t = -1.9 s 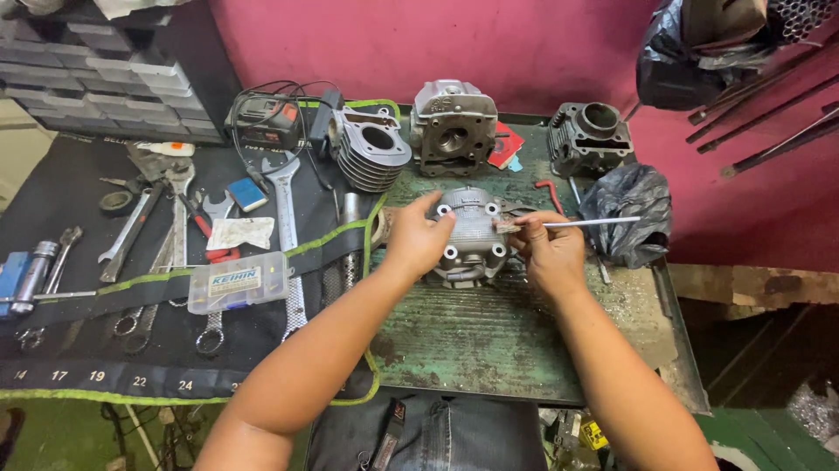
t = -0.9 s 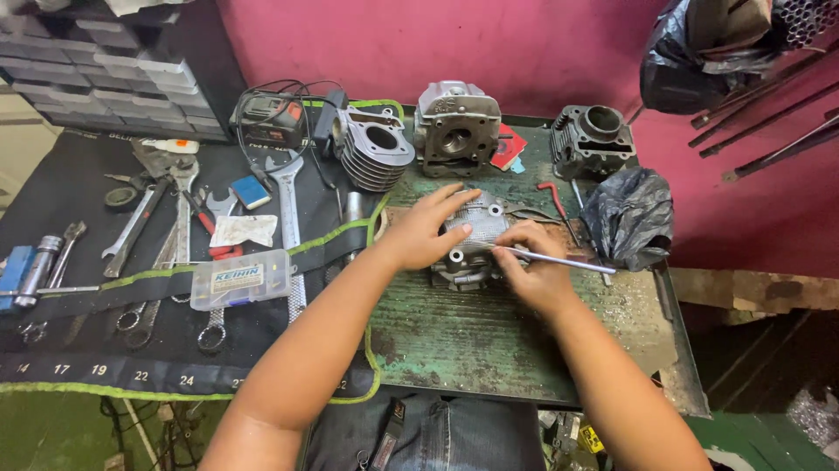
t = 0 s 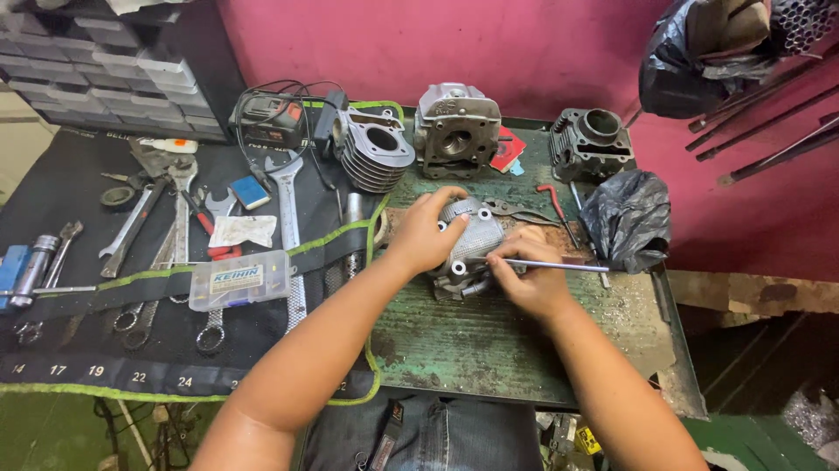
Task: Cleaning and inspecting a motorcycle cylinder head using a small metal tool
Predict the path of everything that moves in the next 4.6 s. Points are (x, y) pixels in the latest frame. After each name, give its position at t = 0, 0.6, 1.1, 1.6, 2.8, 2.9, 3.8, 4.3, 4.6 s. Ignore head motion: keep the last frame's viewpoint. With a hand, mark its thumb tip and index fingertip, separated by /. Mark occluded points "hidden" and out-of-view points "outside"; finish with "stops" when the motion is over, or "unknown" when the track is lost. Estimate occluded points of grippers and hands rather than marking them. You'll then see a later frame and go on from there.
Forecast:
thin long-handled brush: (537, 264) (542, 259) (544, 261) (545, 262) (537, 277) (531, 283) (555, 256) (547, 255) (552, 262)
left hand: (465, 218)/(466, 193) (467, 218)/(468, 197) (465, 296)/(489, 213) stops
right hand: (489, 256)/(493, 259) (493, 251)/(497, 257) (495, 251)/(502, 260) (495, 252)/(502, 261) (489, 253)/(498, 265) (480, 262)/(489, 271) (506, 238)/(512, 250) (499, 242)/(506, 254) (501, 245)/(505, 257)

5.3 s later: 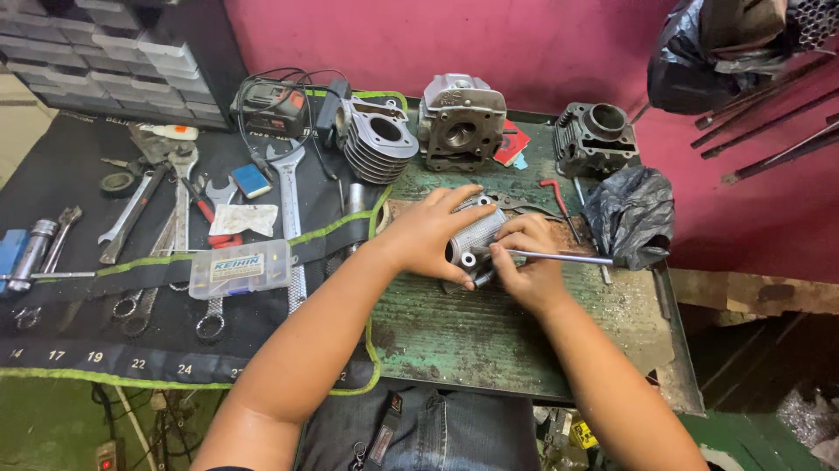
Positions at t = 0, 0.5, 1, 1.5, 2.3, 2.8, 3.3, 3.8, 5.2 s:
thin long-handled brush: (547, 255) (542, 256) (543, 254) (542, 255) (547, 260) (546, 261) (548, 261) (547, 262) (555, 240)

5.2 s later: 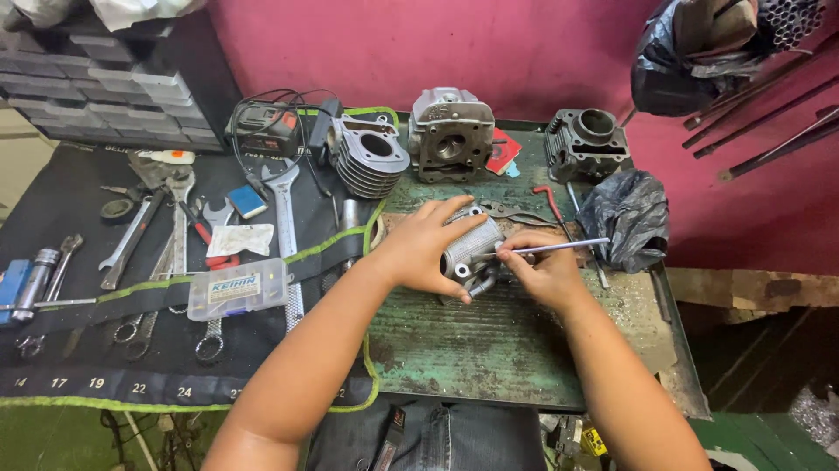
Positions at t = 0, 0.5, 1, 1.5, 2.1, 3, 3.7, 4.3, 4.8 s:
right hand: (498, 252)/(502, 255) (504, 248)/(506, 253) (506, 246)/(506, 249) (505, 245)/(505, 248) (509, 240)/(511, 242) (509, 237)/(510, 240) (496, 247)/(496, 251) stops

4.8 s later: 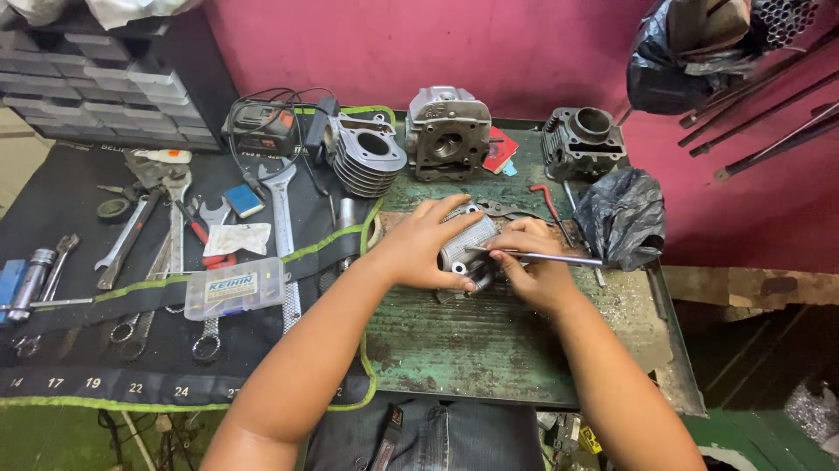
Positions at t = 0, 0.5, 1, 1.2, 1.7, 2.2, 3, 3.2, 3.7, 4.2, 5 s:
thin long-handled brush: (534, 255) (538, 253) (532, 255) (529, 266) (524, 267) (531, 262) (530, 259) (534, 260) (562, 252) (574, 248) (574, 240)
left hand: (474, 292)/(479, 215) (470, 298)/(479, 216) (467, 299)/(478, 214) (466, 299)/(479, 214) (467, 299)/(479, 215) (470, 299)/(481, 214) (467, 286)/(470, 212) (466, 287)/(469, 214) (464, 268)/(457, 195) (466, 254)/(457, 202) (465, 231)/(456, 200)
right hand: (493, 252)/(490, 249) (497, 251)/(490, 250) (491, 254)/(487, 251) (478, 266)/(474, 261) (478, 267)/(474, 262) (488, 259)/(484, 256) (493, 256)/(492, 256) (492, 257)/(490, 260) (514, 237)/(510, 241) (540, 236)/(527, 235) (542, 223)/(528, 229)

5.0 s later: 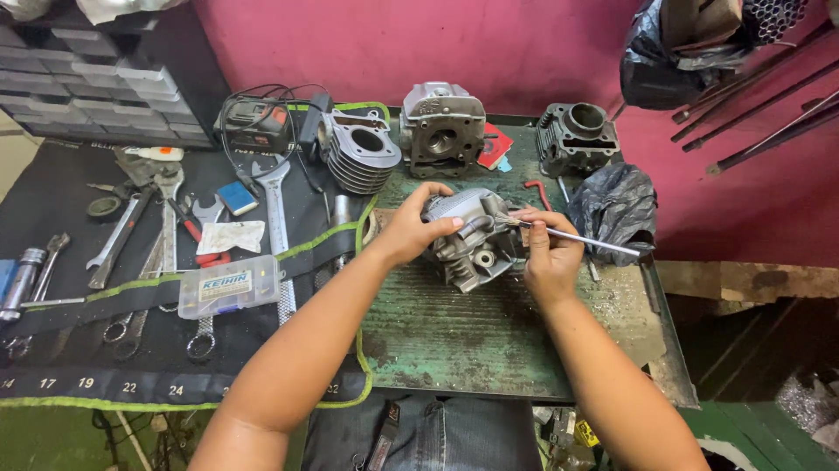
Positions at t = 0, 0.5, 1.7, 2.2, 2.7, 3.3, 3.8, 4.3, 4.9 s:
silver finned cylinder head with cover: (475, 237) (468, 225) (474, 238) (491, 242) (489, 244) (474, 255) (493, 251) (498, 258) (496, 264)
thin long-handled brush: (568, 235) (571, 228) (555, 223) (576, 220) (581, 219) (561, 224) (584, 219) stops
left hand: (460, 227)/(450, 196) (462, 215)/(430, 194) (461, 268)/(464, 173) (497, 278)/(463, 203) (471, 287)/(470, 202) (446, 306)/(466, 206) (481, 303)/(468, 202) (491, 312)/(485, 202) (466, 319)/(488, 219)
right hand: (536, 218)/(522, 224) (547, 210)/(532, 209) (531, 212)/(517, 215) (558, 203)/(542, 204) (565, 202)/(546, 202) (540, 209)/(526, 209) (566, 203)/(549, 203) (553, 202)/(537, 203) (556, 205)/(539, 205)

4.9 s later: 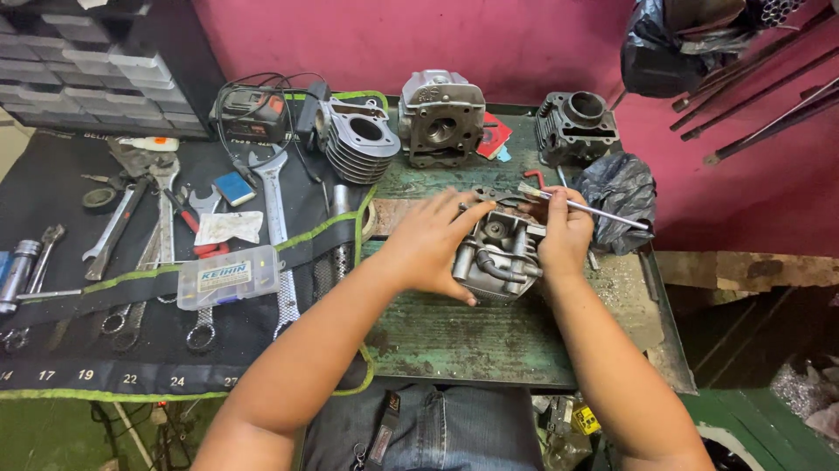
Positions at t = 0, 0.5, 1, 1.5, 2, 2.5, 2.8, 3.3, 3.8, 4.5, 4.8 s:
silver finned cylinder head with cover: (498, 251) (483, 225) (479, 210) stops
thin long-handled brush: (583, 208) (592, 208) (564, 233) (535, 245) (530, 262) (542, 263) (536, 260) (535, 265) (535, 262) (535, 266) (541, 271)
left hand: (469, 306)/(491, 205) (469, 275)/(464, 181) (474, 255)/(450, 171) (471, 256)/(449, 171) (469, 255)/(450, 170) (469, 254)/(451, 172) stops
right hand: (558, 191)/(541, 191) (576, 193)/(562, 196) (512, 228)/(512, 227) (488, 231)/(490, 233) (485, 244)/(482, 240) (496, 242)/(497, 248) (490, 238)/(486, 241) (489, 239)/(485, 242) (490, 241)/(486, 244) (492, 244)/(490, 246) (497, 242)/(496, 246)

